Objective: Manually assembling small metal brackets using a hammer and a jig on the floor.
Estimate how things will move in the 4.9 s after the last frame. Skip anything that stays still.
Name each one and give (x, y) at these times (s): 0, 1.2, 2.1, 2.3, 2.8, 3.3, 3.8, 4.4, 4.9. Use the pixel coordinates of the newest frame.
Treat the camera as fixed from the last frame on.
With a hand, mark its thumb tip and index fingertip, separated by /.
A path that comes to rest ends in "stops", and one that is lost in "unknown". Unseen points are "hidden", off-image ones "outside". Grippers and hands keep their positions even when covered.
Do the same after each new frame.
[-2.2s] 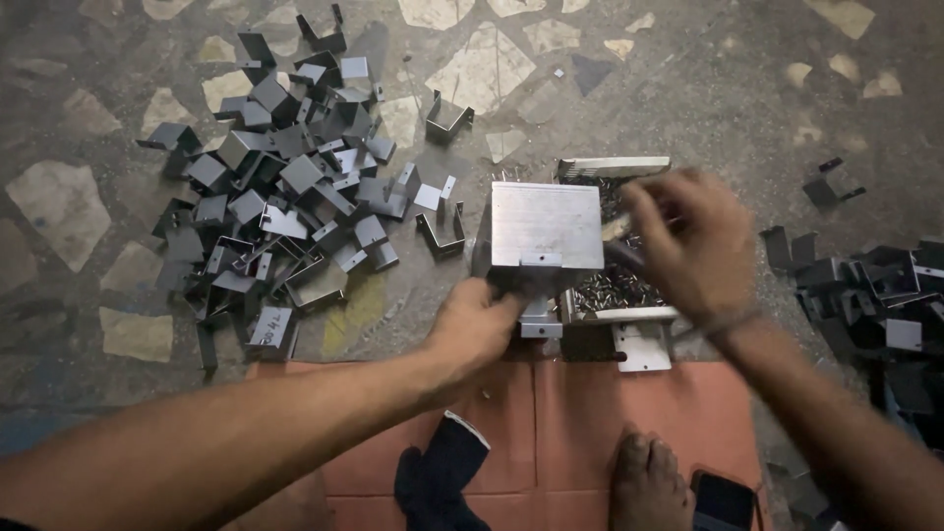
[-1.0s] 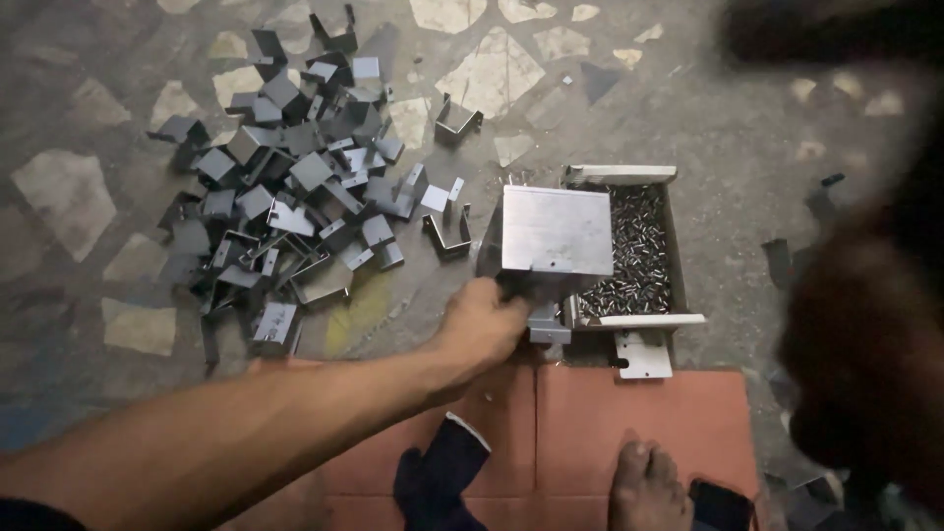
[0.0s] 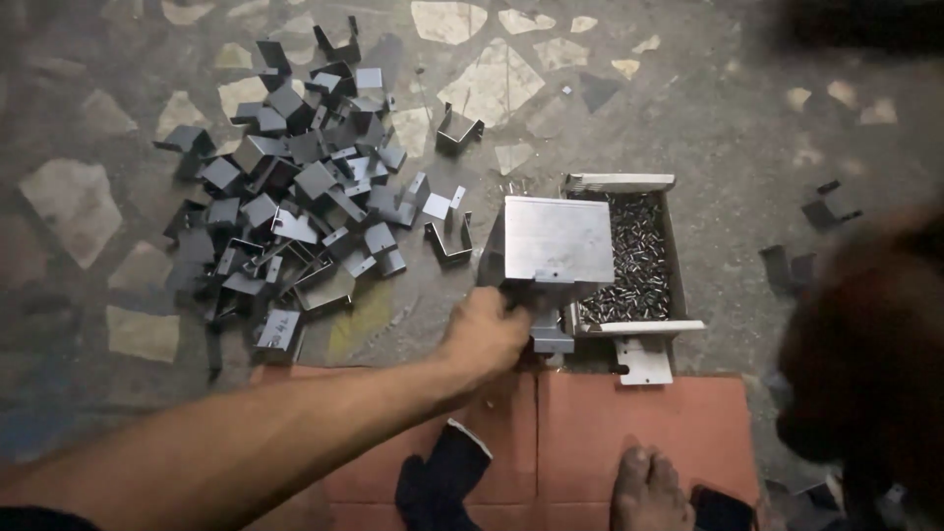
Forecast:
hammer with dark handle: (907, 89) (733, 301) stops
gray U-shaped metal bracket: (550, 314) (539, 336) (543, 320) (542, 317) (532, 316) (535, 314) (533, 336) (550, 360) (564, 315)
left hand: (526, 309)/(513, 313) (531, 357)/(516, 320) (537, 306)/(549, 326) (518, 313)/(530, 330) (526, 302)/(510, 329) (529, 301)/(515, 339) (516, 328)/(510, 350) (554, 351)/(542, 383) (552, 317)/(547, 349)
right hand: (626, 474)/(642, 448) (618, 316)/(627, 323) (555, 306)/(534, 256) (538, 284)/(534, 252) (601, 329)/(582, 307) (609, 308)/(595, 286) (627, 256)/(624, 238) (574, 291)/(572, 236) (581, 290)/(589, 266)

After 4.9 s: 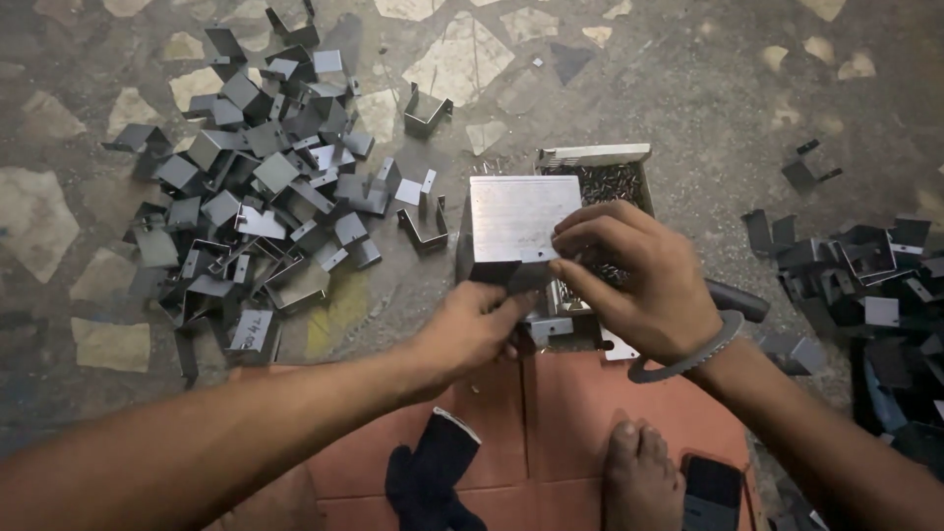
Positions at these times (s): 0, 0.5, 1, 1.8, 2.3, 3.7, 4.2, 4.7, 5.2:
hammer with dark handle: (717, 294) (717, 294) (717, 294) (648, 225) (638, 277) (650, 232) (668, 273) stops
gray U-shaped metal bracket: (543, 295) (540, 296) (543, 297) (538, 293) (532, 305) (546, 310) (353, 219) (315, 153) (315, 153)
left hand: (532, 299)/(530, 331) (530, 292)/(528, 325) (533, 294)/(526, 326) (533, 289)/(528, 329) (510, 298)/(516, 332) (530, 303)/(530, 328) (366, 248)/(381, 265) (484, 423)/(479, 409) (520, 402)/(503, 392)
right hand: (556, 269)/(563, 243) (556, 266)/(567, 247) (558, 266)/(568, 246) (606, 381)/(628, 369) (642, 322)/(656, 323) (647, 250)/(667, 247) (568, 298)/(571, 289) (589, 289)/(583, 273) (624, 237)/(625, 223)

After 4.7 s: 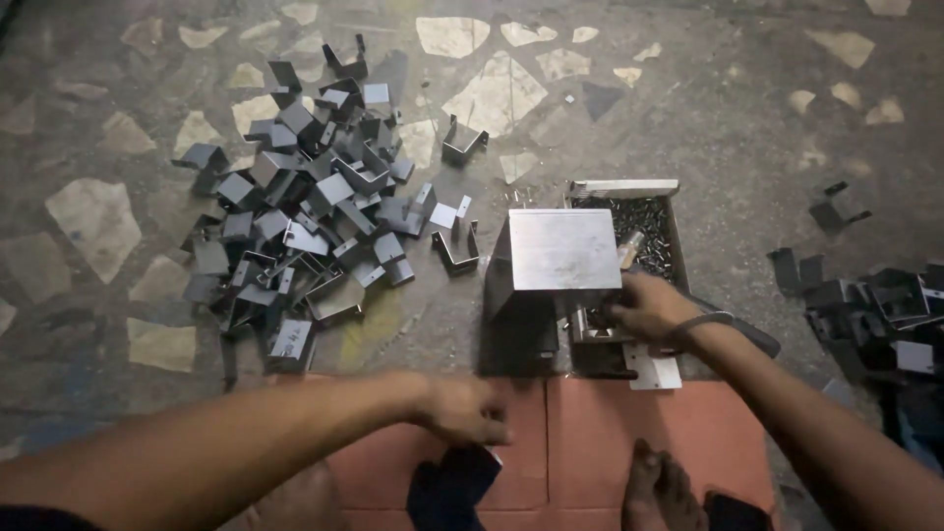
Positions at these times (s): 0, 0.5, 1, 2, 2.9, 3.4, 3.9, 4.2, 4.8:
gray U-shaped metal bracket: (836, 392) (836, 392) (836, 392) (838, 396) (581, 394) (558, 364) (564, 370) (566, 343) (563, 329)
left hand: (504, 440)/(498, 426) (541, 420)/(524, 410) (542, 434)/(526, 416) (530, 444)/(517, 426) (584, 403)/(616, 380) (559, 363)/(558, 356) (542, 356)/(549, 338) (540, 331)/(548, 345) (544, 321)/(549, 332)
right hand: (610, 311)/(604, 295) (649, 262)/(649, 249) (570, 290)/(586, 267) (654, 470)/(672, 452) (621, 378)/(569, 410) (590, 369)/(584, 345) (584, 351)/(581, 329) (584, 322)/(584, 295) (578, 303)/(581, 276)

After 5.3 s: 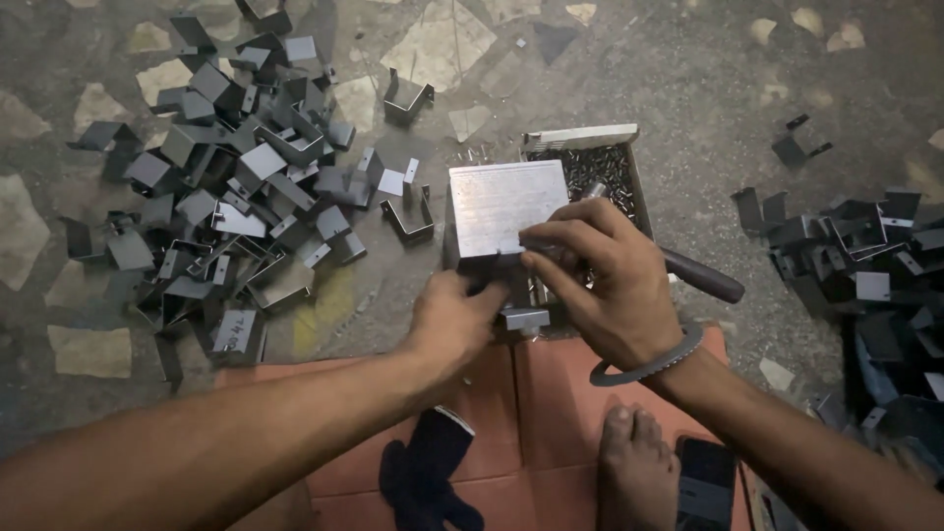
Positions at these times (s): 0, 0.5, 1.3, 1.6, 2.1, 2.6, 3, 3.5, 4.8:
hammer with dark handle: (674, 264) (674, 264) (702, 201) (746, 154) (783, 176) (631, 292) (620, 247) (629, 259) (629, 259)
gray U-shaped metal bracket: (519, 289) (522, 289) (524, 290) (529, 287) (532, 286) (532, 297) (526, 297) (519, 328) (506, 292)
left hand: (502, 285)/(499, 299) (511, 281)/(493, 305) (513, 276)/(506, 288) (505, 315)/(511, 287) (507, 315)/(501, 304) (513, 328)/(498, 312) (507, 297)/(507, 327) (511, 320)/(525, 347) (495, 287)/(496, 322)
right hand: (530, 263)/(532, 237) (603, 189)/(603, 175) (692, 256)/(694, 249) (591, 435)/(608, 417) (636, 418)/(644, 394) (645, 336)/(660, 345) (625, 264)/(647, 251) (527, 347)/(538, 314) (580, 283)/(574, 274)

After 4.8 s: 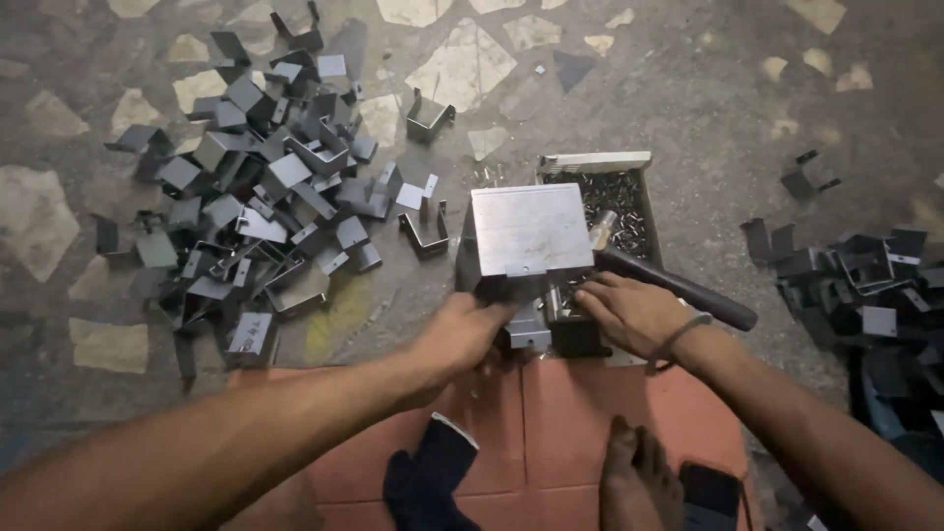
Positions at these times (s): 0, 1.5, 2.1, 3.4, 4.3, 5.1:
hammer with dark handle: (664, 282) (664, 282) (664, 282) (664, 282) (762, 154) (625, 278)
gray U-shaped metal bracket: (525, 310) (546, 367) (550, 301) (546, 304) (540, 282) (540, 300)
left hand: (515, 304)/(513, 338) (529, 352)/(526, 379) (541, 301)/(545, 342) (537, 303)/(533, 351) (528, 292)/(522, 329) (524, 300)/(531, 308)
right hand: (595, 303)/(588, 293) (544, 280)/(538, 257) (568, 271)/(563, 247) (645, 233)/(648, 216) (714, 196)/(698, 237) (620, 317)/(632, 321)

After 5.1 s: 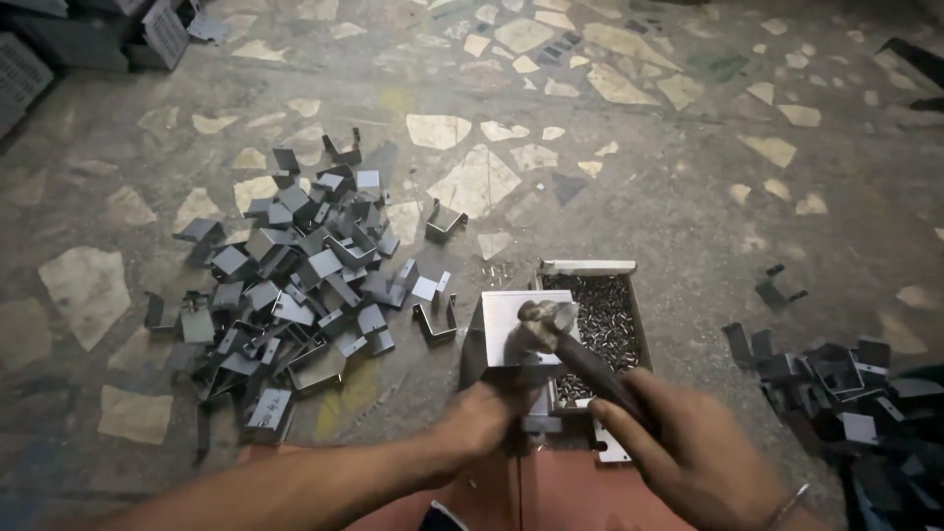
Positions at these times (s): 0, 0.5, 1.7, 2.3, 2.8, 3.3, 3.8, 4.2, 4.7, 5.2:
hammer with dark handle: (596, 376) (687, 364) (606, 396) (599, 371) (616, 354) (635, 374) stops
steel block jig: (525, 339) (525, 339) (525, 339) (525, 339) (525, 339) (525, 339) (525, 339) (523, 332) (519, 292) (521, 302)
gray U-shaped metal bracket: (538, 398) (538, 390) (540, 401) (535, 403) (497, 435) (414, 328) (351, 247) stops
left hand: (523, 398)/(531, 406) (525, 396)/(521, 433) (511, 419)/(530, 394) (523, 409)/(517, 423) (503, 434)/(500, 441) (369, 338)/(387, 360) (543, 417)/(534, 424) (516, 404)/(496, 403) (523, 357)/(507, 365) (537, 357)/(513, 362)
right hand: (605, 413)/(617, 418) (671, 411)/(672, 386) (648, 447)/(659, 426) (634, 419)/(649, 429) (625, 371)/(621, 345) (565, 394)/(563, 393) (583, 386)/(585, 352) (588, 385)/(587, 367) (608, 337)/(614, 332) (548, 316)/(552, 300)

